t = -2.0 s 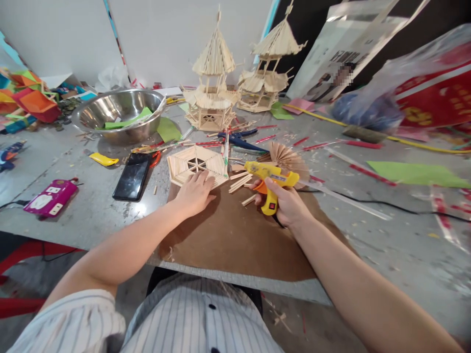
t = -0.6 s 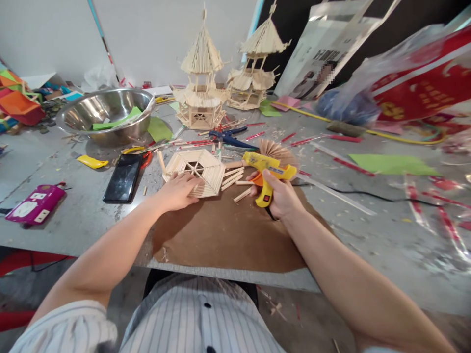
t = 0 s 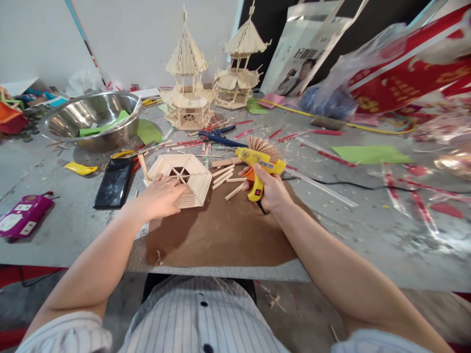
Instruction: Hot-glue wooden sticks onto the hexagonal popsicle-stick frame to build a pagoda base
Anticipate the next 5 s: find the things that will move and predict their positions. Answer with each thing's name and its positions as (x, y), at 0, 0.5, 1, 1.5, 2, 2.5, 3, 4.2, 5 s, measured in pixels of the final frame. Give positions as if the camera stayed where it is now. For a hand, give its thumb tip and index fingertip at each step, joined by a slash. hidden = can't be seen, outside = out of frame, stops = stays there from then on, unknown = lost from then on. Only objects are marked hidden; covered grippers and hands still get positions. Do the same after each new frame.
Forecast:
yellow hot glue gun: (260, 165) (259, 165) (262, 163) (271, 158) (276, 158) (278, 157) (258, 168) (241, 184) (244, 182)
short wooden stick: (234, 191) (234, 191) (234, 191) (234, 191) (247, 197) (260, 204) (193, 177) (185, 184) (184, 179)
chopsticks in green-printed wrapper: (207, 160) (207, 160) (207, 160) (207, 160) (223, 175) (218, 172) (213, 175) stops
left hand: (179, 208)/(187, 192) (174, 208)/(181, 193) (187, 201)/(195, 190) (236, 204)/(233, 204) (245, 194)/(247, 188) (247, 200)/(247, 203) (198, 181)/(201, 177) (191, 190)/(187, 190) (188, 186)/(194, 180)
right hand: (255, 165)/(248, 171) (254, 165)/(248, 171) (258, 163)/(252, 169) (266, 160)/(259, 165) (271, 158)/(264, 164) (273, 158)/(266, 164) (253, 170)/(246, 173) (232, 193)/(230, 192) (235, 189)/(232, 190)

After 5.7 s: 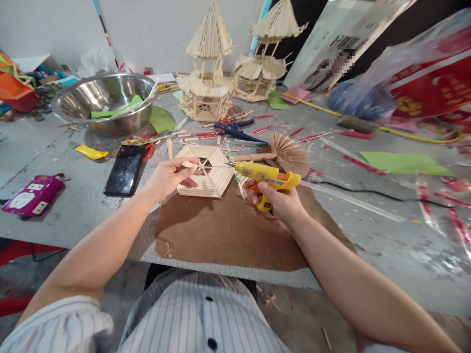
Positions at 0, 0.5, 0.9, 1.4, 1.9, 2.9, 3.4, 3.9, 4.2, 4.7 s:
yellow hot glue gun: (269, 177) (267, 178) (259, 185) (257, 191) (256, 199) stops
short wooden stick: (189, 165) (188, 171) (190, 173) (190, 173) (194, 175) stops
left hand: (197, 172)/(201, 163) (199, 172)/(189, 175) (198, 168)/(191, 173) (195, 164)/(190, 174) (192, 167)/(195, 173) stops
right hand: (260, 184)/(253, 184) (256, 185)/(250, 186) (246, 194)/(245, 191) (244, 202)/(240, 194) (241, 209)/(239, 204) (241, 210)/(243, 206) (241, 210)/(245, 207) (241, 209)/(247, 207) (241, 209)/(245, 207) (241, 211)/(248, 210)

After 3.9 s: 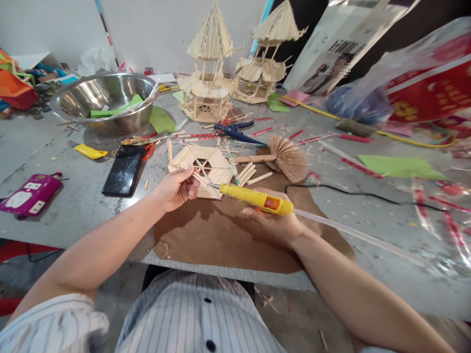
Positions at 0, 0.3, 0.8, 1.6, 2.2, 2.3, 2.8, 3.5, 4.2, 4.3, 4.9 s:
yellow hot glue gun: (258, 199) (258, 199) (258, 201) (258, 198) (255, 194) (247, 193) (212, 187) stops
short wooden stick: (195, 175) (195, 175) (195, 175) (195, 174) (184, 164) (178, 162) (175, 172) stops
left hand: (194, 169)/(197, 175) (193, 168)/(197, 174) (193, 168)/(197, 174) (193, 168)/(197, 174) (190, 162)/(187, 171) (186, 161)/(182, 169) (182, 172)/(178, 172) (184, 171)/(179, 176) (183, 171)/(177, 177) stops
right hand: (240, 210)/(246, 209) (240, 210)/(244, 209) (240, 212)/(248, 211) (241, 209)/(250, 209) (240, 205)/(241, 200) (236, 204)/(233, 197) (205, 199)/(201, 190) stops

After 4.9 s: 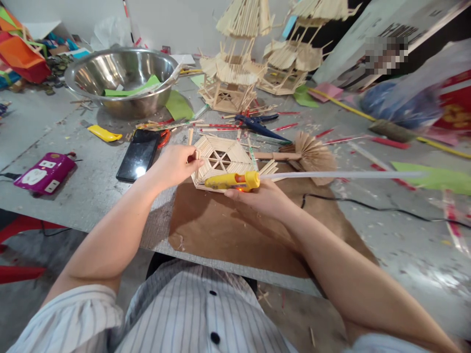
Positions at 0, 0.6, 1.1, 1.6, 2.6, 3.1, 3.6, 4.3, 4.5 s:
yellow hot glue gun: (233, 180) (235, 181) (241, 178) (243, 176) (278, 184) (273, 187) (271, 187) (271, 186) (280, 181)
right hand: (225, 193)/(220, 183) (227, 193)/(222, 181) (231, 188)/(230, 183) (233, 187)/(232, 182) (264, 192)/(263, 189) (259, 196)/(256, 191) (258, 196)/(253, 189) (258, 196)/(257, 190) (266, 189)/(268, 193)

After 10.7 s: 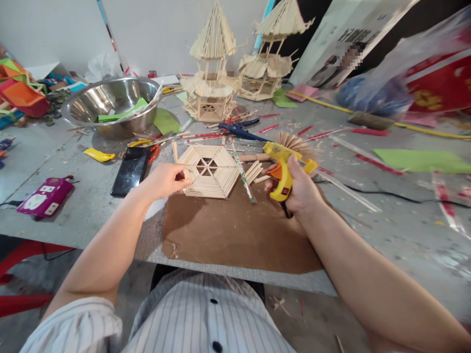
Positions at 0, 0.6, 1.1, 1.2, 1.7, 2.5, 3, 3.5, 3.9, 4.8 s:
yellow hot glue gun: (287, 162) (287, 162) (312, 156) (309, 158) (309, 156) (308, 152) (307, 153) (307, 152) (303, 154) (296, 156)
right hand: (294, 154)/(274, 169) (293, 153)/(274, 168) (298, 155)/(300, 163) (294, 159)/(297, 167) unknown

